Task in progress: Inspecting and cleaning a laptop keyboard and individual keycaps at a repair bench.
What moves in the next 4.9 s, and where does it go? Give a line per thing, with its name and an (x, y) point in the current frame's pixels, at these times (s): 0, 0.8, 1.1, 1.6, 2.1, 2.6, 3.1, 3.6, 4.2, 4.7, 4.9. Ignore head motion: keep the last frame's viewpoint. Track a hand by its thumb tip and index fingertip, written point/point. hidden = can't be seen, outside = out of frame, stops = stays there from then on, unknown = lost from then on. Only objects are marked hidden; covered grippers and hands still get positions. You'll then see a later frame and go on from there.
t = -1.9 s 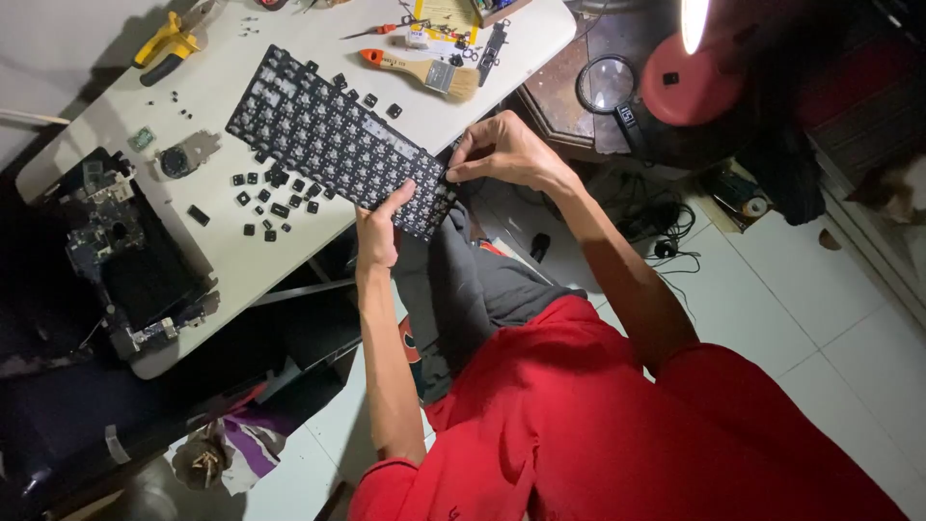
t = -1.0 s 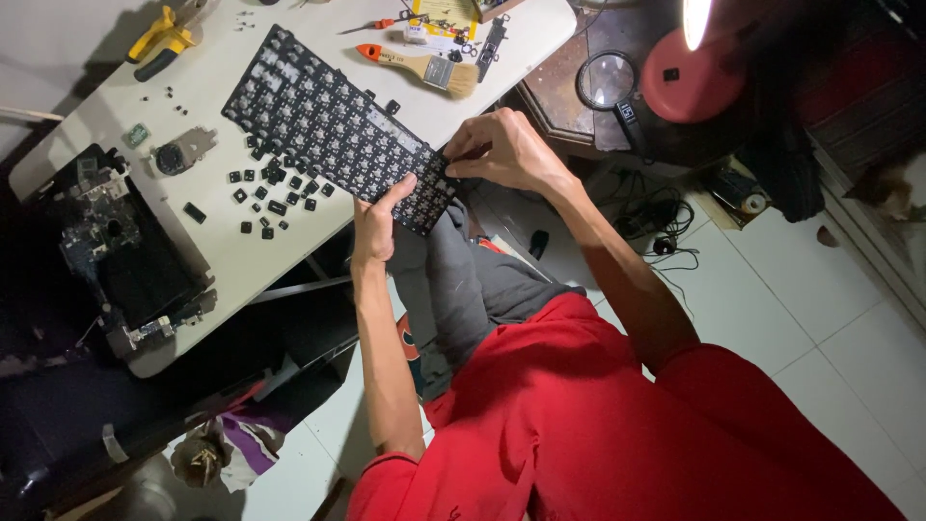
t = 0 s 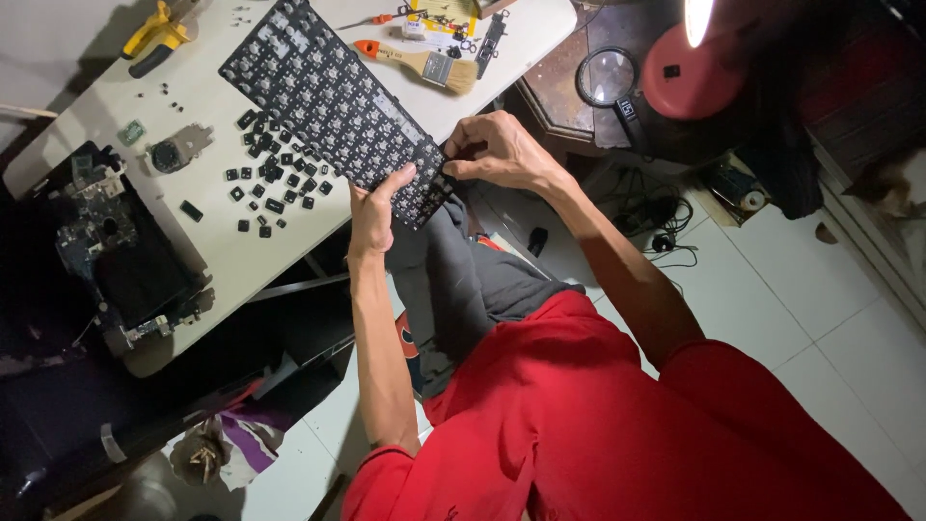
black laptop keyboard: (337, 113) (325, 128) (328, 128) (326, 133) (329, 131) (313, 137) (376, 215) (219, 188) (220, 189) (242, 169) (251, 168)
left hand: (421, 180)/(403, 152) (399, 179)/(377, 155) (402, 179)/(380, 157) (402, 179)/(380, 159) (404, 176)/(381, 160) (399, 173)/(375, 156) (363, 143)/(361, 108) (275, 142)/(264, 125) (296, 180)/(298, 190) (329, 189)/(299, 168) (309, 176)/(286, 149)
right hand: (448, 170)/(450, 159) (445, 156)/(436, 154) (440, 160)/(439, 158) (445, 175)/(444, 170) (445, 172)/(443, 166) (446, 196)/(442, 157) (461, 197)/(456, 181) (465, 200)/(460, 185) (379, 235)/(363, 152) (297, 166)/(263, 155) (296, 113)/(275, 123)

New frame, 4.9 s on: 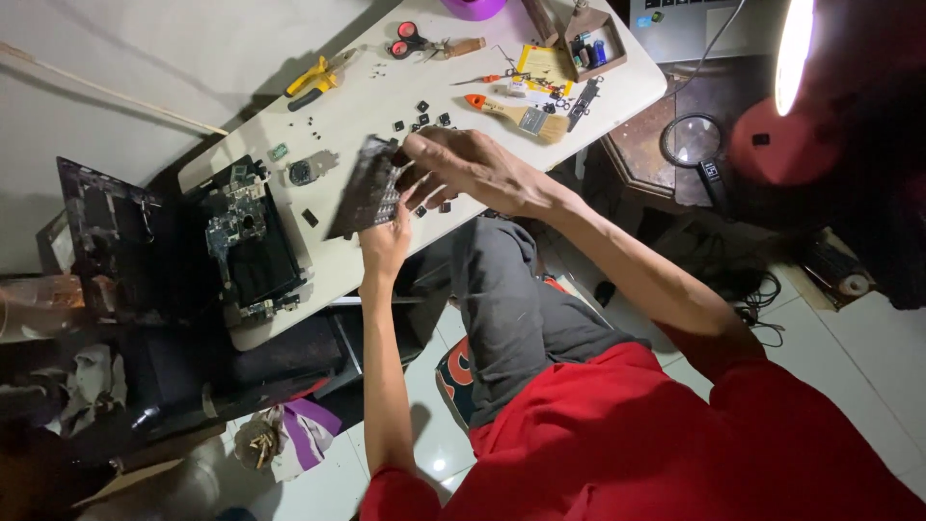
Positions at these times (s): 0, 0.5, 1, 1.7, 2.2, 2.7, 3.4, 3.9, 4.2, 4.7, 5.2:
black laptop keyboard: (369, 185) (428, 181) (455, 128) (462, 123) (462, 201) (480, 205) (455, 254) (460, 257) (478, 248) (475, 249) (456, 278)
left hand: (406, 200)/(393, 176) (394, 169)/(387, 144) (392, 185)/(328, 169) (442, 224)/(411, 197) (453, 216)/(453, 229) (474, 225)/(467, 231) (439, 232)/(432, 251) (462, 257)/(454, 255) (486, 269)/(480, 275) (490, 271)/(484, 275) (455, 290)/(452, 297)
right hand: (423, 143)/(399, 151) (465, 170)/(466, 156) (510, 148)/(521, 126) (523, 169)/(521, 140) (529, 221)/(504, 215) (535, 240)/(550, 195) (512, 288)/(520, 250) (514, 295)/(521, 264) (532, 280)/(540, 247) (531, 279)/(544, 238) (516, 271)/(519, 245)

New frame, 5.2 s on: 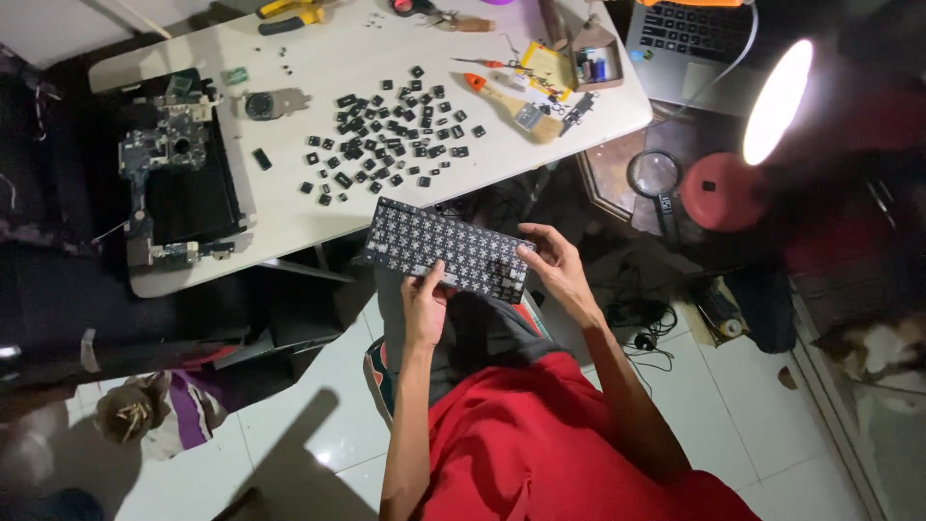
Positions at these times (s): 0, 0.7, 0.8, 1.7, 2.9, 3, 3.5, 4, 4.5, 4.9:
black laptop keyboard: (447, 250) (418, 242) (410, 239) (396, 240) stops
left hand: (442, 262)/(436, 269) (409, 252)/(396, 256) (402, 252)/(391, 256) (386, 255)/(379, 259) (387, 255)/(381, 258) (387, 254)/(380, 258) (388, 253)/(380, 258) (389, 257)/(382, 259) (388, 254)/(380, 259) (399, 256)/(391, 245)
right hand: (514, 253)/(519, 229) (501, 195)/(494, 179) (493, 182)/(485, 165) (469, 126)/(466, 129) (465, 127)/(461, 129) (466, 128)/(461, 129) (462, 131)/(459, 132) (461, 132)/(456, 132) (427, 134)/(421, 130) (299, 160)/(304, 157)

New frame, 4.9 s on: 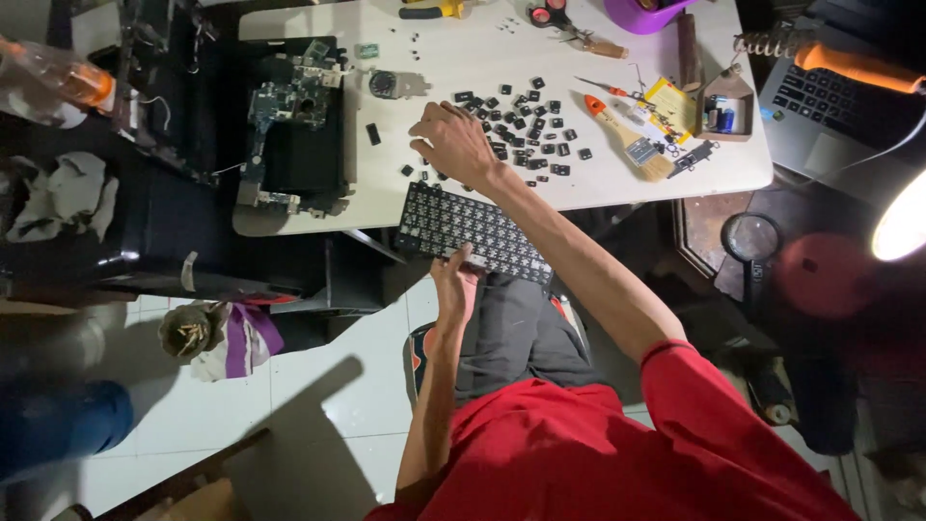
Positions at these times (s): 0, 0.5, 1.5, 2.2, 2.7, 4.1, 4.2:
black laptop keyboard: (475, 234) (473, 227) (506, 241) (551, 245) (565, 247) (572, 252) (574, 253)
black square keycap: (422, 137) (430, 128) (531, 190) (577, 216) (589, 218) (589, 232) (590, 232)
black square keycap: (414, 130) (421, 104) stops
left hand: (471, 253)/(465, 239) (464, 243)/(464, 249) (489, 251)/(492, 258) (528, 257)/(523, 224) (550, 252)/(547, 217) (562, 256)/(554, 240) (564, 256)/(557, 241)
right hand: (414, 138)/(419, 136) (431, 131)/(425, 125) (541, 193)/(538, 177) (593, 221)/(593, 209) (599, 230)/(604, 214) (604, 235)/(610, 217) (606, 234)/(612, 215)

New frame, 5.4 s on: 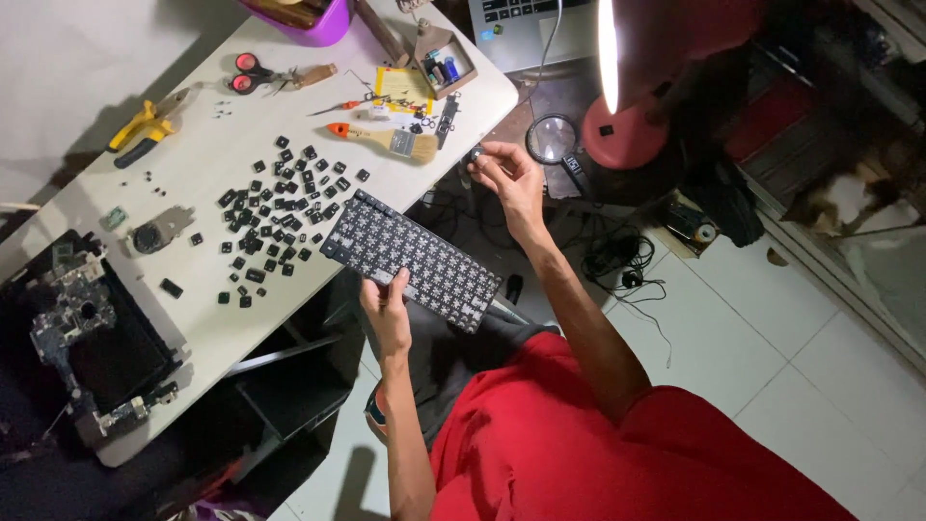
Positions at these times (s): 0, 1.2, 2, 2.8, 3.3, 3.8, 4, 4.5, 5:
black square keycap: (475, 153) (475, 155) (442, 176) (433, 195) (437, 205) (436, 220) (416, 221) stops
left hand: (409, 273)/(394, 260) (421, 271)/(412, 281) (417, 273)/(406, 261) (410, 266)/(406, 287) (406, 269)/(403, 282) (394, 272)/(378, 248) stops
right hand: (480, 158)/(486, 145) (479, 164)/(483, 147) (445, 185)/(440, 164) (446, 197)/(432, 184) (456, 210)/(442, 190) (443, 217)/(435, 208) (427, 226)/(418, 210) stops

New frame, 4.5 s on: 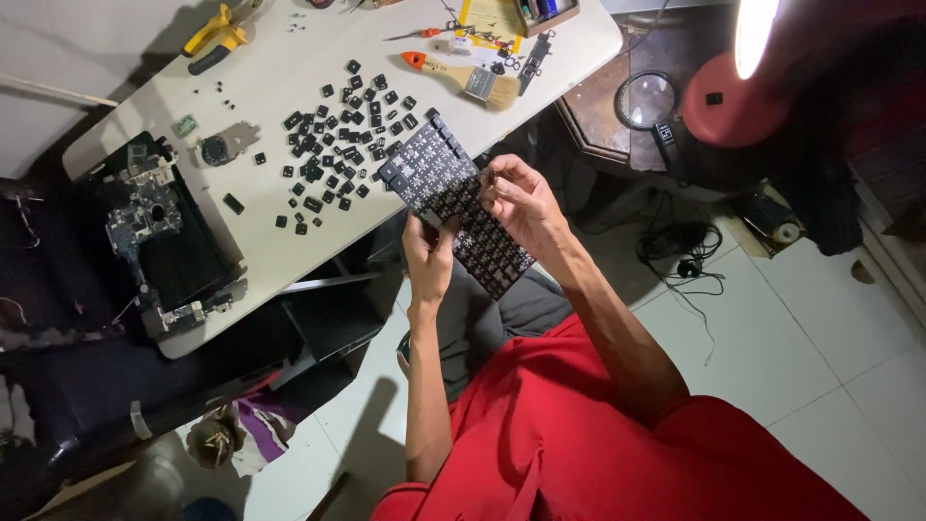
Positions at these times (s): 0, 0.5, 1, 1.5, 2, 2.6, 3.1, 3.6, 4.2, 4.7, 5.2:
black laptop keyboard: (456, 204) (456, 201) (461, 202) (460, 219) (465, 218) (472, 217) (469, 217) (462, 216) stops
black square keycap: (488, 177) (486, 177) (479, 174) (527, 113) (527, 115) (500, 133) (511, 128) (497, 137) (434, 194) (428, 201) (423, 201)
left hand: (450, 216)/(438, 186) (448, 219)/(436, 189) (450, 218)/(434, 188) (452, 233)/(436, 209) (462, 230)/(450, 219) (465, 223)/(458, 224) (464, 230)/(451, 208) (454, 230)/(436, 204) (456, 230)/(437, 194) (463, 242)/(444, 199) (461, 237)/(442, 194)
right hand: (497, 179)/(494, 165) (494, 177)/(489, 164) (486, 176)/(481, 158) (540, 106)/(527, 99) (541, 116)/(529, 116) (511, 137)/(510, 132) (525, 131)/(516, 132) (507, 145)/(494, 135) (440, 202)/(436, 188) (433, 208)/(433, 195) (428, 208)/(429, 198)

